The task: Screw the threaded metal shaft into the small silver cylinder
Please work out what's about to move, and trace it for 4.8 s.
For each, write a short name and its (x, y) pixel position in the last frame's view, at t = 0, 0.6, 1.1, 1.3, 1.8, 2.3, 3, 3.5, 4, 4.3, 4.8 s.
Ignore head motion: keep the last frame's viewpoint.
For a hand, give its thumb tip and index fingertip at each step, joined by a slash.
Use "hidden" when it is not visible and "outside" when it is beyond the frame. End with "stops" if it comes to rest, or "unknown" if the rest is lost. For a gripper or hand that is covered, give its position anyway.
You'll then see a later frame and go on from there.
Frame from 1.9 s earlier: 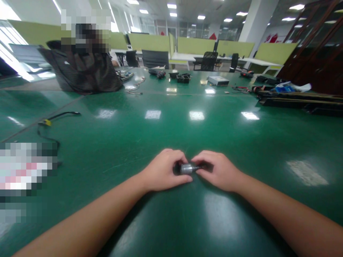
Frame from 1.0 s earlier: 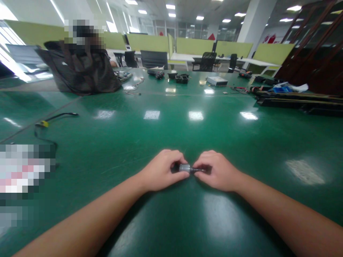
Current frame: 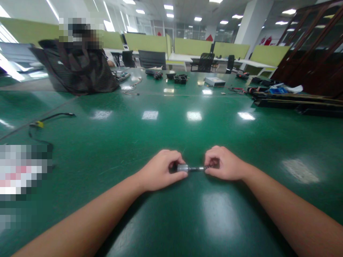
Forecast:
right hand: (207, 171)/(209, 170) (197, 174)/(192, 169) (195, 175)/(190, 170) (193, 174)/(189, 171) (196, 174)/(194, 172) (197, 174)/(198, 172) (199, 174)/(199, 172) (207, 171)/(208, 169) (195, 175)/(194, 169) (195, 173)/(193, 170) (194, 172)/(190, 170)

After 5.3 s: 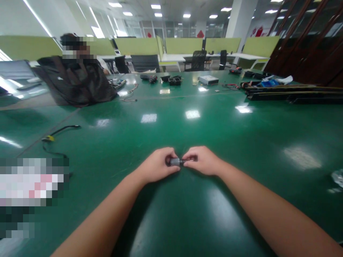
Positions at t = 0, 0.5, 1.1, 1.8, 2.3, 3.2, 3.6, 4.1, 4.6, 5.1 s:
right hand: (185, 165)/(182, 162) (184, 167)/(182, 164) (184, 167)/(181, 164) (183, 166)/(180, 163) (184, 167)/(181, 164) (184, 167)/(183, 166) (190, 167)/(188, 165) (195, 164)/(193, 164) (182, 167)/(181, 164) (184, 168)/(181, 167)

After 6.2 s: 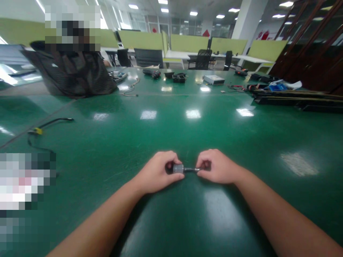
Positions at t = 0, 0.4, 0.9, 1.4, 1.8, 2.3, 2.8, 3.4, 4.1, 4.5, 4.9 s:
right hand: (200, 173)/(200, 172) (192, 173)/(190, 171) (190, 172)/(186, 169) (190, 173)/(185, 168) (188, 172)/(185, 169) (189, 172)/(186, 170) (191, 172)/(188, 170) (192, 172)/(192, 170) (203, 169)/(202, 167) (191, 172)/(189, 168) (192, 171)/(187, 167)

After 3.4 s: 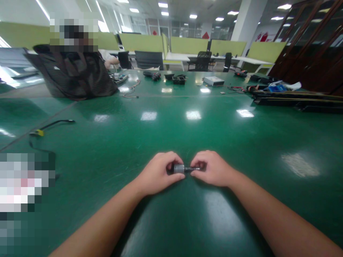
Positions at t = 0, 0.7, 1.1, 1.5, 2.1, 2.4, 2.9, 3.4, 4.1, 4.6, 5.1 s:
right hand: (192, 173)/(192, 171) (203, 170)/(203, 169) (192, 173)/(189, 169) (192, 172)/(187, 169) (188, 173)/(186, 170) (189, 172)/(187, 170) (193, 173)/(193, 171) (203, 171)/(203, 170) (195, 173)/(195, 169) (192, 173)/(188, 169) (190, 173)/(188, 171)

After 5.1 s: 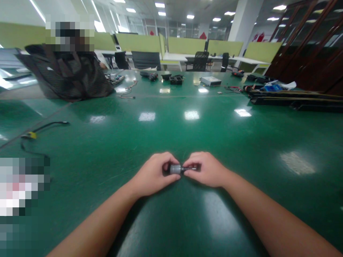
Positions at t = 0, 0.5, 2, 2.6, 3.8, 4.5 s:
right hand: (186, 174)/(183, 171) (188, 173)/(186, 171) (187, 173)/(183, 169) (186, 173)/(183, 170) (198, 172)/(197, 170) (188, 174)/(184, 169)

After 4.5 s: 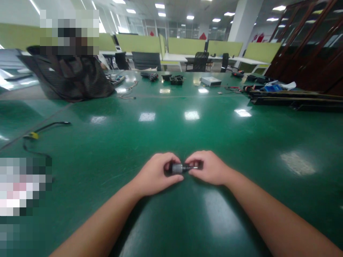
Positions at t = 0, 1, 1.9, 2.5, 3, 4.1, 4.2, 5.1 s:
right hand: (190, 173)/(186, 168) (189, 174)/(186, 170) (192, 174)/(193, 171) (195, 172)/(196, 171) (199, 171)/(199, 169) (189, 174)/(186, 170) (188, 174)/(186, 171) (196, 172)/(194, 171)

